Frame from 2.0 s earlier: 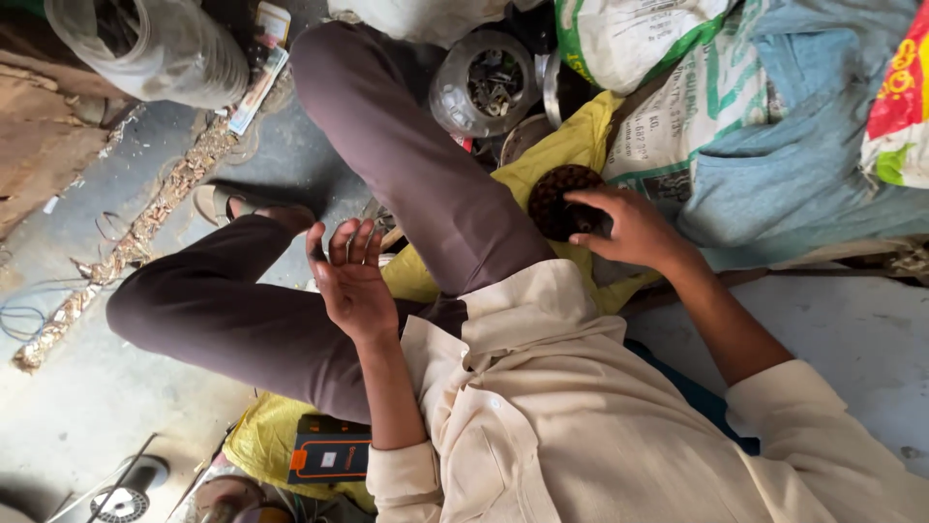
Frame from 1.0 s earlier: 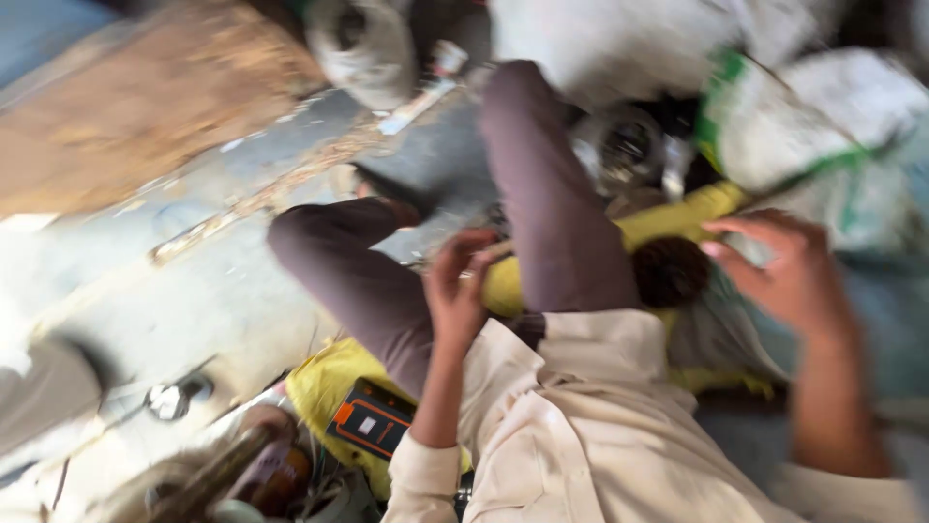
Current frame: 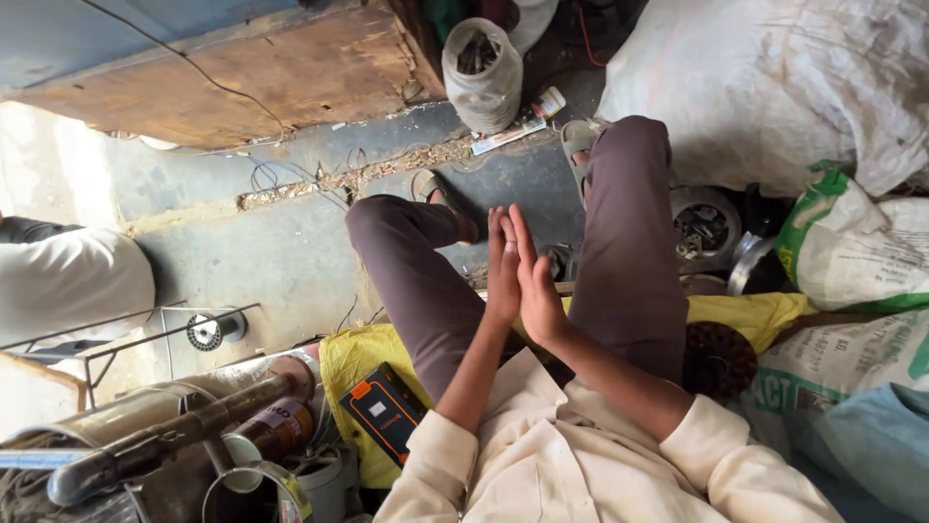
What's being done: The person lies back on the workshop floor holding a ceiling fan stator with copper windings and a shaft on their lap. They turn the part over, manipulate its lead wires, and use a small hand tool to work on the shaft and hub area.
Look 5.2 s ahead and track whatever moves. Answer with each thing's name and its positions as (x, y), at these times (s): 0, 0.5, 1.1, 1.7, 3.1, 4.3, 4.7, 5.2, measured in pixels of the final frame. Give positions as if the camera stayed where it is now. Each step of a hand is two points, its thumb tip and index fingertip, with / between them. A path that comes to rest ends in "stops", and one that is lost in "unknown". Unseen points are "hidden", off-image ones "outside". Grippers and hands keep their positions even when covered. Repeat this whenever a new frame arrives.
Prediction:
copper-wound fan stator with shaft and coloured lead wires: hidden hidden outside hidden (542, 308) (548, 299) stops
left hand: (510, 247)/(497, 215) (552, 230)/(536, 181) (591, 229)/(577, 229) (559, 118)/(554, 129) (471, 310)/(525, 272) (479, 302)/(528, 263) (478, 305)/(529, 265) (467, 301)/(519, 262)
right hand: (549, 254)/(519, 212) (527, 235)/(519, 204) outside outside (544, 363)/(549, 352) (539, 349)/(542, 342) (536, 352)/(544, 343) (551, 356)/(545, 335)

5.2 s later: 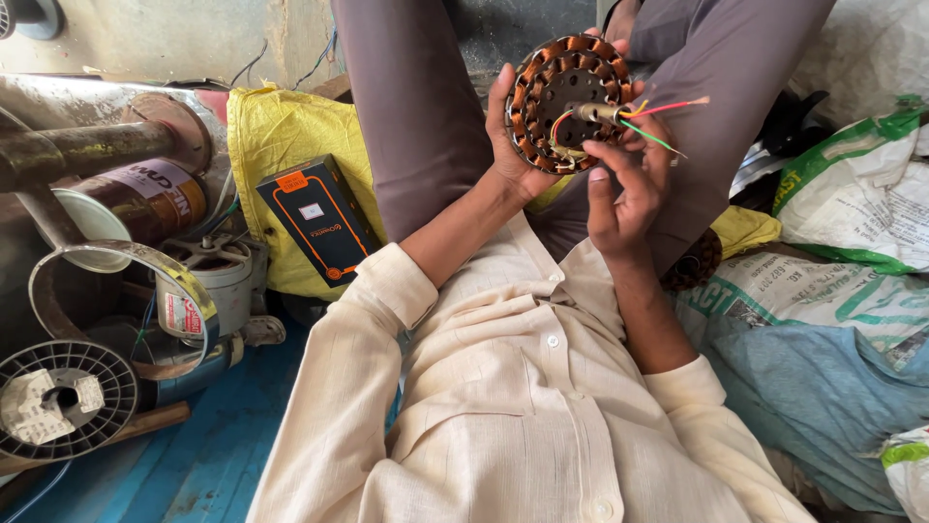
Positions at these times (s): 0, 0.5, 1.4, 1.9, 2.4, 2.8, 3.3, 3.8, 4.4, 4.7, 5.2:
left hand: (502, 63)/(594, 30) (510, 65)/(595, 37) (533, 72)/(599, 46) (533, 67)/(597, 39) (527, 61)/(597, 39) (525, 65)/(593, 40) (520, 61)/(599, 35) (515, 59)/(598, 30) (514, 60)/(598, 32) (520, 59)/(600, 34) (512, 59)/(599, 31)
right hand: (593, 171)/(589, 143) (560, 159)/(574, 149) (607, 164)/(604, 145) (711, 121)/(709, 120) (704, 164)/(719, 125) (670, 120)/(688, 117) (677, 118)/(689, 116) (665, 143)/(687, 137) (660, 156)/(705, 122) (656, 128)/(673, 112) (654, 138)/(685, 94)

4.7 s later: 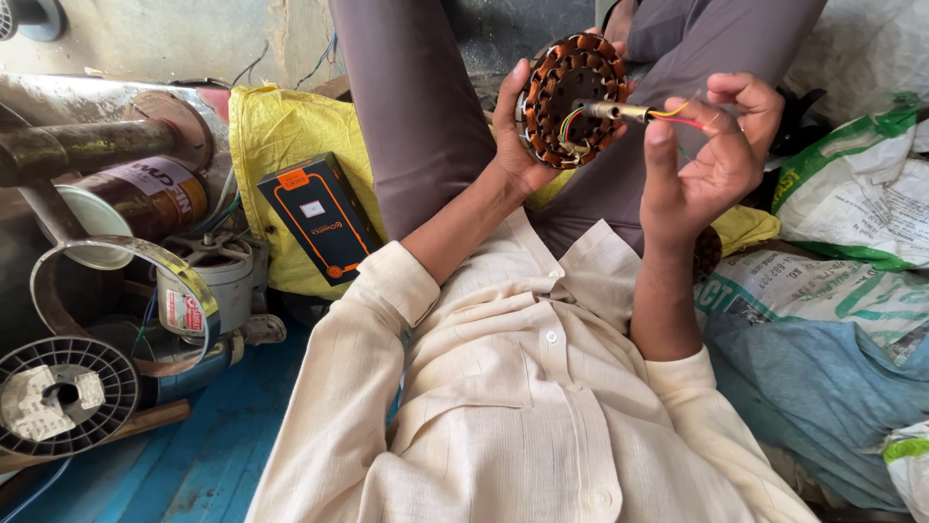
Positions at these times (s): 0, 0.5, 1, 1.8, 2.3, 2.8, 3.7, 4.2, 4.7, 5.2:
copper-wound fan stator with shaft and coloured lead wires: (573, 103) (573, 102) (577, 106) (606, 122) (644, 121) (640, 130) (634, 132) (582, 119) (582, 132) (583, 129)
left hand: (516, 58)/(595, 32) (508, 58)/(593, 29) (515, 62)/(598, 42) (548, 103)/(567, 53) (558, 101)/(557, 57) (588, 105)/(573, 74) (586, 108)/(573, 81) (524, 83)/(600, 83) (539, 87)/(602, 100) (538, 86)/(608, 97)
right hand: (650, 122)/(666, 106) (648, 131)/(678, 88) (597, 204)/(634, 94) (689, 96)/(660, 84) (655, 102)/(621, 86) (651, 107)/(621, 100) (674, 109)/(636, 95) (604, 146)/(608, 117) (557, 157)/(587, 83) (567, 147)/(615, 67)

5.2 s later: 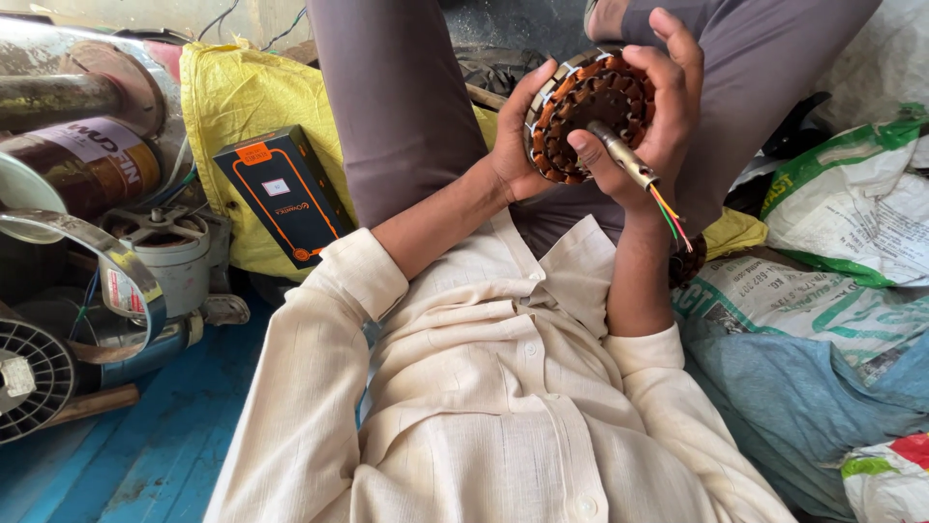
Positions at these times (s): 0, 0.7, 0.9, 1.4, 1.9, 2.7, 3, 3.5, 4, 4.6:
copper-wound fan stator with shaft and coloured lead wires: (589, 118) (589, 106) (586, 103) (579, 94) (591, 110) (586, 103) (582, 92) (579, 92) (572, 76) (565, 74)
left hand: (543, 63)/(618, 83) (528, 50)/(615, 66) (522, 46)/(607, 60) (512, 38)/(614, 45) (543, 58)/(619, 80) (538, 58)/(611, 79) (514, 42)/(603, 50) (518, 51)/(602, 60) (501, 33)/(594, 32) (486, 33)/(600, 24)
right hand: (571, 139)/(633, 51) (569, 142)/(657, 31) (573, 135)/(631, 41) (579, 125)/(646, 48) (657, 82)/(667, 72) (664, 77)/(665, 67) (648, 83)/(657, 80) (647, 82)/(657, 81) (637, 91)/(648, 89) (632, 108)/(650, 94)

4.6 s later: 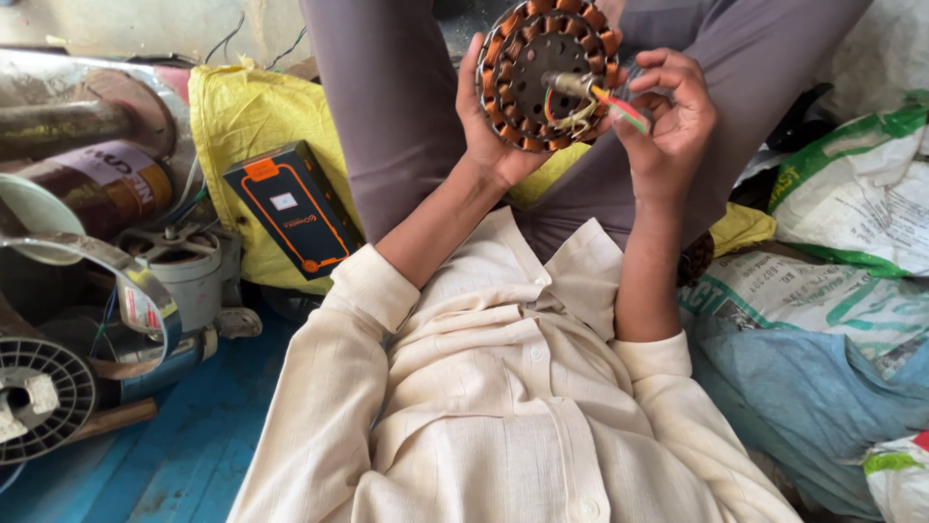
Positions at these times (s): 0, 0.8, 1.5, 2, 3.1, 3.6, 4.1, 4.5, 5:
copper-wound fan stator with shaft and coloured lead wires: (549, 74) (548, 68) (544, 71) (549, 72) (553, 66) (556, 69) (562, 73) stops
left hand: (468, 38)/(579, 23) (471, 32)/(564, 21) (474, 36)/(565, 22) (485, 38)/(574, 29) (474, 35)/(574, 22) (492, 47)/(573, 35) (501, 42)/(576, 42) (486, 29)/(601, 27) (487, 29)/(596, 23)
right hand: (616, 104)/(634, 89) (545, 138)/(556, 114) (531, 124)/(540, 112) (533, 122)/(546, 106) (644, 102)/(659, 79) (619, 100)/(645, 69) (620, 100)/(643, 72) (718, 107)/(713, 62) (673, 77)/(684, 68)

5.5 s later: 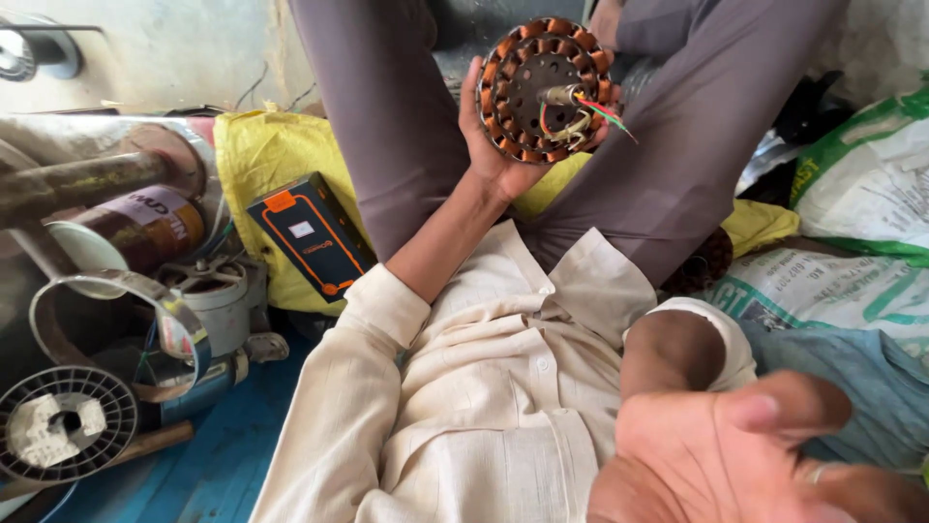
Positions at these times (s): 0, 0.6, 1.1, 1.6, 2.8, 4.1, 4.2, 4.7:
copper-wound fan stator with shaft and coloured lead wires: (546, 92) (568, 127) (558, 199) (563, 217) (556, 108) (553, 90) (547, 82) (525, 99)
left hand: (464, 57)/(576, 40) (480, 88)/(575, 86) (477, 160)/(609, 175) (485, 185)/(614, 214) (486, 67)/(597, 68) (492, 51)/(572, 41) (487, 37)/(564, 27) (483, 50)/(540, 52)
right hand: (760, 196)/(831, 178) (700, 147)/(711, 141) (669, 140)/(673, 135) (675, 136)/(680, 133) (684, 150)/(708, 113) (609, 115)/(651, 44) (603, 92)/(622, 52) (584, 92)/(591, 75)

